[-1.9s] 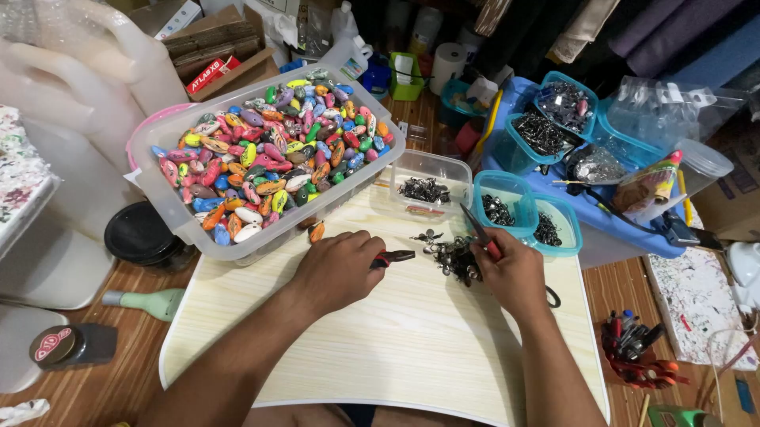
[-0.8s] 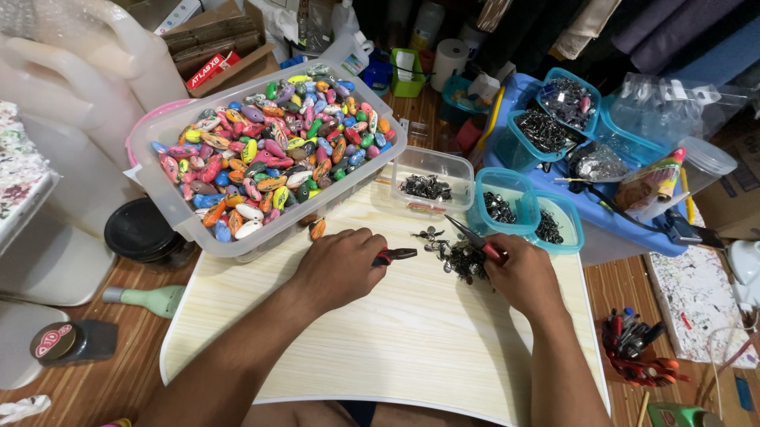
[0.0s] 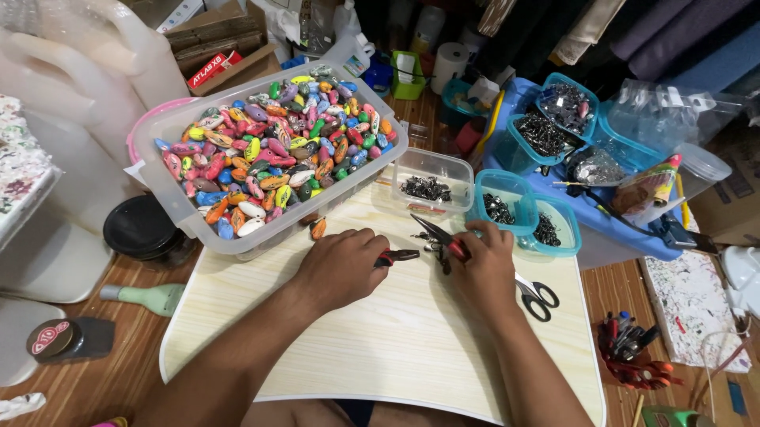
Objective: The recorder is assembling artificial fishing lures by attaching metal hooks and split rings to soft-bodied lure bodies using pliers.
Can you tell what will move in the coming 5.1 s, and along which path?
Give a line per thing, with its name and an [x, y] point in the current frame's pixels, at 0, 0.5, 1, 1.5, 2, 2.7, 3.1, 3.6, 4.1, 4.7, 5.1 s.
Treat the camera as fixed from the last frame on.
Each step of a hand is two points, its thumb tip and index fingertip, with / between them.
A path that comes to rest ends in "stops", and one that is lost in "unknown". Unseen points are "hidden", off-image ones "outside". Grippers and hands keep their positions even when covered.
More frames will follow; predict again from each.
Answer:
red and black combination pliers: [397, 255] [396, 256] [412, 275] [403, 263] [388, 244] [393, 263] [394, 260] [375, 245] [375, 246] [379, 250] [383, 249]
red-handled needle-nose pliers: [442, 236] [433, 240] [468, 244] [456, 245] [431, 278] [451, 288] [448, 286] [443, 275] [409, 290] [412, 285] [419, 288]
dark metal fishing hook: hidden hidden [435, 261] [424, 268] [405, 270] [422, 264] [422, 263] [399, 250] [400, 249] [404, 251] [407, 253]
left hand: [383, 265]/[382, 248] [384, 265]/[382, 250] [420, 289]/[406, 271] [404, 269]/[405, 262] [394, 261]/[389, 265] [398, 273]/[387, 276] [395, 271]/[385, 269] [370, 255]/[357, 253] [371, 258]/[357, 257] [380, 257]/[363, 256] [383, 256]/[363, 250]
right hand: [453, 255]/[456, 241] [442, 256]/[455, 247] [443, 261]/[441, 263] [426, 267]/[424, 271] [418, 280]/[416, 274] [430, 274]/[434, 279] [428, 272]/[432, 274] [431, 300]/[423, 262] [409, 322]/[415, 261] [412, 310]/[415, 256] [423, 309]/[419, 258]

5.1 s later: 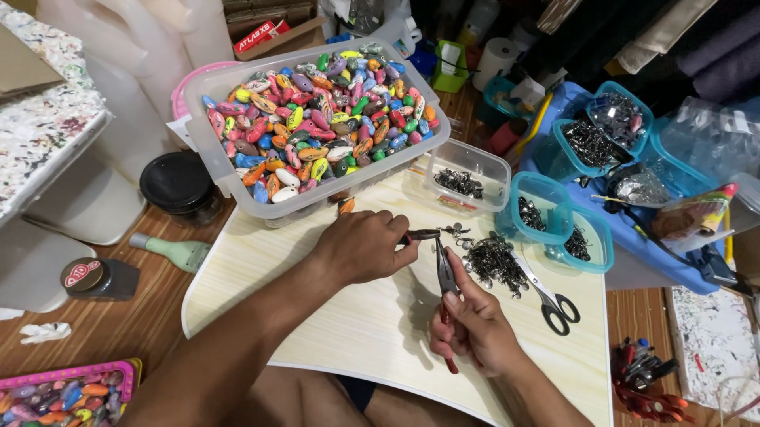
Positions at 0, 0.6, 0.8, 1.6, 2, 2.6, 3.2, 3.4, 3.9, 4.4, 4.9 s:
red and black combination pliers: [413, 235] [409, 231] [405, 226] [422, 249] [423, 235] [433, 246] [432, 245] [432, 247] [433, 250] [431, 243] [433, 241]
red-handled needle-nose pliers: [446, 279] [444, 276] [443, 280] [479, 267] [486, 276] [484, 275] [487, 281] [489, 276] [494, 274] [485, 281] [486, 278]
dark metal fishing hook: [438, 242] [437, 238] [434, 234] [445, 261] [452, 262] [449, 274] [451, 273] [452, 270] [454, 270] stops
left hand: [413, 242]/[393, 233] [410, 239]/[397, 232] [406, 234]/[392, 228] [418, 258]/[401, 250] [431, 245]/[423, 247] [447, 270]/[452, 263] [445, 268]/[445, 265] [446, 272]/[447, 268] [448, 271]/[452, 260] [446, 263]/[445, 261] [445, 263]/[446, 259]
right hand: [449, 300]/[449, 249] [440, 302]/[460, 241] [441, 307]/[457, 247] [449, 278]/[450, 274] [459, 279]/[457, 279] [457, 281]/[455, 285] [453, 284]/[455, 285] [456, 280]/[458, 283] [461, 276]/[464, 278] stops

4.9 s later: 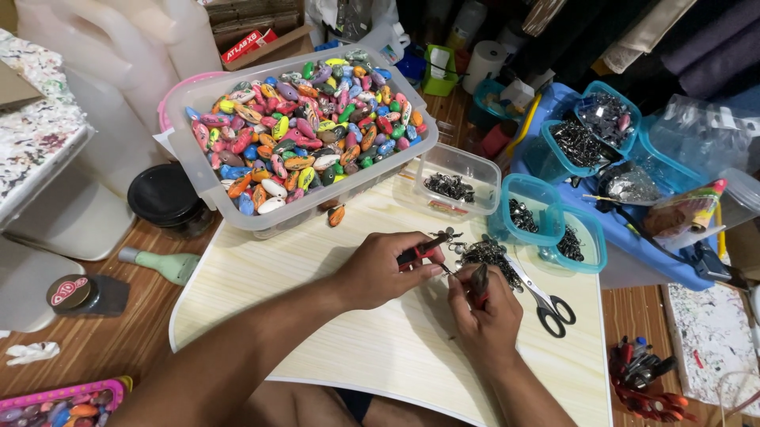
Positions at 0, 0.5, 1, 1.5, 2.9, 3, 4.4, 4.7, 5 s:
red-handled needle-nose pliers: [479, 282] [469, 276] [478, 277] [469, 272] [499, 274] [502, 272] [470, 273] [475, 281] [491, 281]
dark metal fishing hook: [445, 269] [441, 273] [442, 272] [439, 276] [449, 262] [448, 259] [425, 258] [423, 259] [423, 268]
left hand: [437, 269]/[438, 264] [433, 264]/[439, 257] [435, 263]/[436, 253] [437, 270]/[437, 258] [437, 260]/[433, 252] [433, 256]/[429, 249] [419, 256]/[420, 242] [412, 253]/[418, 244] [414, 259]/[421, 249]
right hand: [452, 281]/[459, 280] [450, 280]/[454, 277] [448, 281]/[450, 274] [436, 285]/[437, 280] [452, 282]/[461, 277] [456, 279]/[465, 275] [451, 298]/[455, 290] [470, 306]/[464, 297] [485, 303]/[478, 294]

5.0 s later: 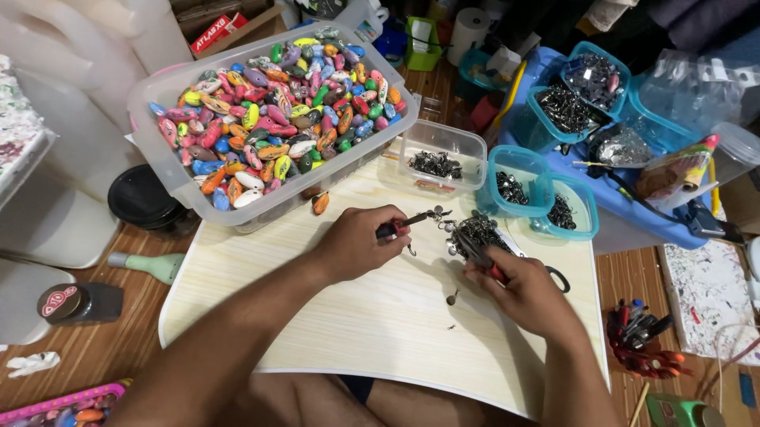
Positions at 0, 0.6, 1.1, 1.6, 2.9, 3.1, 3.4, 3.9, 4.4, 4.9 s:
red and black combination pliers: [399, 224] [404, 218] [409, 225] [407, 224] [358, 184] [371, 198] [376, 198] [385, 185] [401, 184] [425, 216]
red-handled needle-nose pliers: [480, 256] [469, 256] [476, 260] [474, 260] [466, 224] [471, 261] [467, 265] [467, 262] [502, 232] [518, 226]
dark metal fishing hook: [411, 249] [431, 248] [440, 250] [439, 249] [386, 188] [391, 187] [397, 182] [417, 203] [439, 225] [461, 249]
left hand: [401, 241]/[407, 230] [419, 243]/[420, 230] [427, 244]/[426, 235] [424, 247]/[424, 236] [382, 191]/[377, 192] [388, 211]/[385, 207] [392, 214]/[393, 209] [376, 196]/[383, 179] [414, 205]/[407, 200] [458, 253]/[448, 240]
right hand: [476, 279]/[467, 271] [441, 270]/[447, 256] [444, 257]/[449, 248] [448, 259]/[451, 253] [445, 247]/[443, 239] [479, 282]/[474, 274] [481, 291]/[468, 276] [477, 287]/[469, 270] [475, 249]/[478, 228] [473, 246]/[465, 248]

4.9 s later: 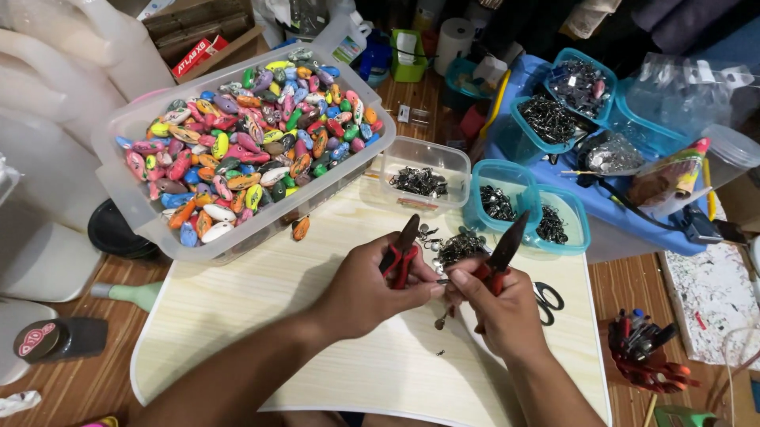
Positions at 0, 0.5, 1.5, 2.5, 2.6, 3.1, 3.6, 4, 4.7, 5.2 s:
red and black combination pliers: [401, 249] [390, 271] [389, 278] [369, 214] [371, 213] [354, 203] [358, 207] [361, 211] [362, 208] [364, 214]
red-handled needle-nose pliers: [502, 254] [500, 258] [497, 259] [476, 262] [473, 265] [440, 305] [433, 307] [443, 304] [428, 314] [421, 310]
dark metal fishing hook: [443, 281] [444, 290] [439, 292] hidden hidden [364, 217] [365, 214] [366, 216] [368, 215] [388, 239]
left hand: [438, 288]/[428, 273] [430, 291]/[410, 282] [430, 295]/[417, 283] [353, 218]/[358, 213] [354, 221]/[360, 213] [348, 212]/[352, 205] [341, 218]/[349, 209] [343, 224]/[351, 214] stops
right hand: [456, 277]/[448, 279] [462, 289]/[447, 287] [459, 290]/[445, 292] [469, 282]/[461, 288] [464, 282]/[457, 288] [458, 335]/[444, 311] [454, 333]/[441, 318] [464, 345]/[455, 323] [446, 358]/[446, 334] [424, 338]/[437, 323]

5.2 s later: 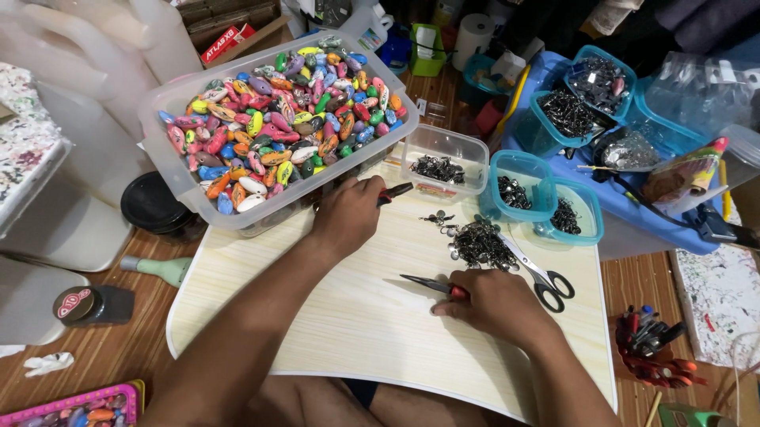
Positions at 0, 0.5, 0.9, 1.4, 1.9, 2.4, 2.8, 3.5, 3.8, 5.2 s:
red and black combination pliers: [388, 195] [429, 250] [448, 324] [443, 330] [446, 330] [447, 332] [447, 330] [447, 325] [447, 324] [444, 302]
red-handled needle-nose pliers: [439, 286] [518, 227] [532, 243] [536, 250] [534, 249] [530, 248] stops
dark metal fishing hook: [412, 216] [439, 243] [468, 272] [475, 278] [475, 279] [477, 280] [477, 278] stops
left hand: [372, 202]/[378, 192] [433, 241]/[434, 234] [461, 288]/[451, 293] [452, 296]/[445, 297] [456, 299]/[448, 295] [455, 293]/[446, 297] [456, 288]/[448, 295] [463, 289]/[452, 289] [464, 289]/[452, 288] [452, 271]/[453, 275]
right hand: [442, 311]/[454, 299] [475, 250]/[475, 235] [486, 273]/[474, 269] [491, 284]/[478, 280] [491, 281]/[482, 284] stops

